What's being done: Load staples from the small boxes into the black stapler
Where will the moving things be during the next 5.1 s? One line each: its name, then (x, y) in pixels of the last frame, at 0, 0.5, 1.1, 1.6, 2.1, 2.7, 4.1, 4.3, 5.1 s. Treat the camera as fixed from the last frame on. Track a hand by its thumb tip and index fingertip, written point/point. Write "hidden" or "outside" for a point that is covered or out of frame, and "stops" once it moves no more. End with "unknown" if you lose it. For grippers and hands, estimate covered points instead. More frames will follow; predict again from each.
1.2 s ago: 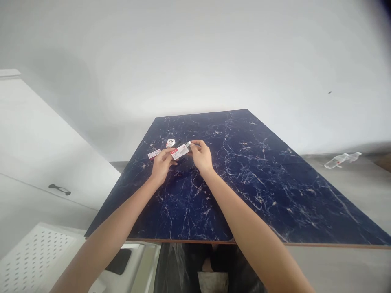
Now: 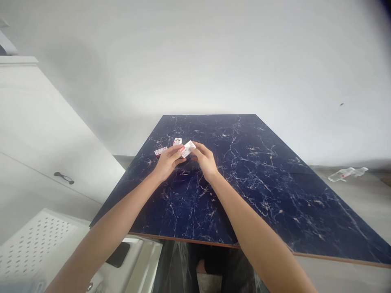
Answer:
black stapler with orange tip: hidden (180, 151) (178, 152) (179, 153) (185, 159) (212, 169) (214, 164) (213, 163) (213, 158)
red and white staple box: (188, 149) (164, 153) hidden hidden hidden hidden (189, 173) (189, 173) (189, 166)
small white box with black picture: (177, 142) (177, 142) (177, 142) (177, 142) (184, 146) (243, 184) stops
left hand: (183, 153)/(184, 147) (160, 148)/(161, 144) (170, 153)/(172, 151) (170, 152)/(171, 149) unknown
right hand: (192, 149)/(190, 142) (195, 154)/(193, 153) (188, 154)/(186, 141) (190, 133)/(184, 134) (185, 142)/(187, 149) (232, 161)/(235, 170) (221, 154)/(220, 161) (219, 150)/(220, 159) (216, 159)/(219, 154)

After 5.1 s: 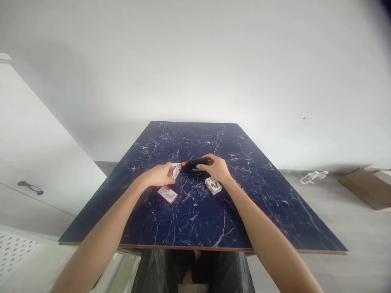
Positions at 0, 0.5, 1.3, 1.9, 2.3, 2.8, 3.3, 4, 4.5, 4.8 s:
red and white staple box: (173, 172) (187, 168) (192, 171) (189, 169) (190, 171) (183, 161) (184, 162) (183, 163) (180, 160) (179, 157)
silver strip of staples: hidden hidden hidden hidden hidden hidden hidden hidden (193, 160) (213, 157)
left hand: (176, 181)/(171, 175) (185, 173)/(186, 167) (183, 170)/(184, 166) (181, 167)/(184, 164) (183, 168)/(186, 166) (179, 157)/(180, 155) (176, 156)/(177, 155) (178, 158)/(177, 157) (176, 157)/(173, 155) (174, 157)/(172, 155)
right hand: (199, 165)/(202, 160) (191, 168)/(190, 157) (195, 172)/(197, 163) (200, 172)/(199, 165) (201, 169)/(202, 167) (205, 159)/(200, 159) (199, 168)/(195, 168) (198, 169)/(194, 170) (201, 160)/(200, 163) (216, 152)/(215, 155)

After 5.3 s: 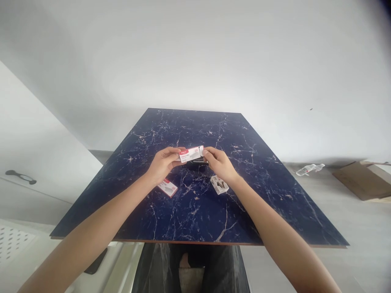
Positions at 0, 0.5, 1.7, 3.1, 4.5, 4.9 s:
red and white staple box: (190, 154) (194, 169) (199, 180) stops
left hand: (182, 154)/(181, 153) (188, 174)/(194, 166) (177, 159)/(185, 155) (178, 158)/(182, 149) (188, 167)/(188, 150) (180, 162)/(182, 152)
right hand: (204, 151)/(204, 160) (202, 164)/(202, 168) (208, 163)/(208, 158) (217, 158)/(214, 156) (202, 164)/(208, 142) (206, 160)/(210, 156)

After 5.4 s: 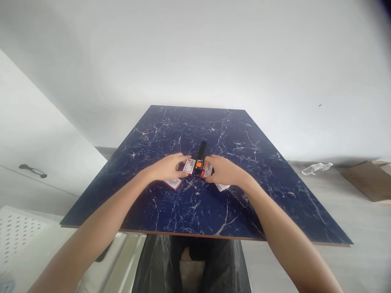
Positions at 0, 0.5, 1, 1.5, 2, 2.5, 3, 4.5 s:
red and white staple box: (207, 170) (215, 142) (193, 162) (192, 161) (193, 165) (193, 169) stops
red and white staple box: (173, 183) (173, 183) (173, 179) (183, 153) (193, 160) stops
small white box with black picture: (222, 186) (222, 186) (222, 186) (223, 182) (224, 178) (206, 138) (187, 150) (192, 147)
left hand: (190, 173)/(193, 157) (194, 171)/(194, 151) (176, 185)/(179, 161) (186, 160)/(187, 145) (195, 170)/(194, 145) (187, 155)/(183, 135) (190, 172)/(190, 151) (194, 175)/(192, 149)
right hand: (207, 179)/(206, 170) (214, 153)/(211, 147) (198, 168)/(191, 161) (195, 166)/(194, 168) (221, 188)/(216, 174) (204, 143)/(210, 137) (207, 134)/(206, 139) (203, 153)/(206, 153)

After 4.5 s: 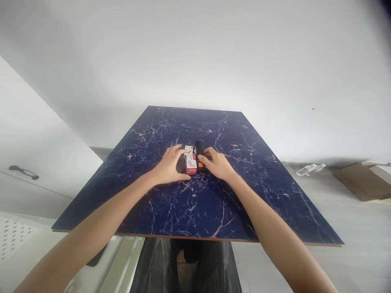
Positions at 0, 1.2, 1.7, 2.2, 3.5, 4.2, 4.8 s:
black stapler with orange tip: (200, 155) (263, 146) (263, 148) (263, 148) (263, 148) (263, 148) (248, 148)
red and white staple box: (191, 171) (256, 155) (254, 154) (253, 153) (253, 153) (253, 153) (240, 156)
red and white staple box: (191, 162) (256, 149) (256, 149) (255, 148) (255, 148) (255, 148) (242, 150)
red and white staple box: (191, 173) (255, 157) (254, 157) (252, 156) (252, 156) (252, 156) (239, 159)
small white box with black picture: (189, 151) (251, 142) (249, 142) (247, 142) (247, 142) (247, 142) (235, 144)
left hand: (191, 178)/(189, 152) (255, 160)/(246, 151) (232, 151)/(226, 154) (198, 153)/(190, 159) (197, 153)/(190, 158) (190, 146)/(184, 155) (160, 142)/(163, 138)
right hand: (200, 156)/(203, 156) (267, 146)/(262, 147) (244, 145)/(244, 138) (202, 150)/(200, 153) (201, 150)/(200, 154) (210, 147)/(207, 142) (247, 145)/(245, 150)

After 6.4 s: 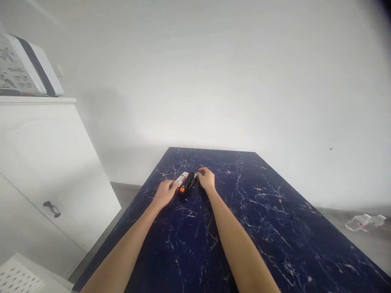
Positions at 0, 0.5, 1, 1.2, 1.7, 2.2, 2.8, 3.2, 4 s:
red and white staple box: (179, 181) (178, 181) (175, 176) (173, 175) (173, 175) (174, 175) (183, 179) (192, 186) (199, 189)
silver strip of staples: hidden hidden hidden hidden (196, 174) (200, 171) (203, 184) (205, 184) hidden
left hand: (176, 183)/(177, 182) (177, 182)/(178, 185) (173, 179)/(172, 178) (171, 177)/(169, 174) (171, 178)/(171, 173) (171, 178)/(171, 174) (178, 181)/(179, 177) (185, 188)/(188, 184) (193, 190)/(194, 186)
right hand: (201, 173)/(198, 170) (200, 178)/(193, 176) (199, 178)/(192, 176) (199, 176)/(194, 172) (200, 175)/(197, 170) (204, 170)/(203, 168) (205, 182)/(203, 183) (208, 180)/(206, 181) (209, 182)/(206, 180)

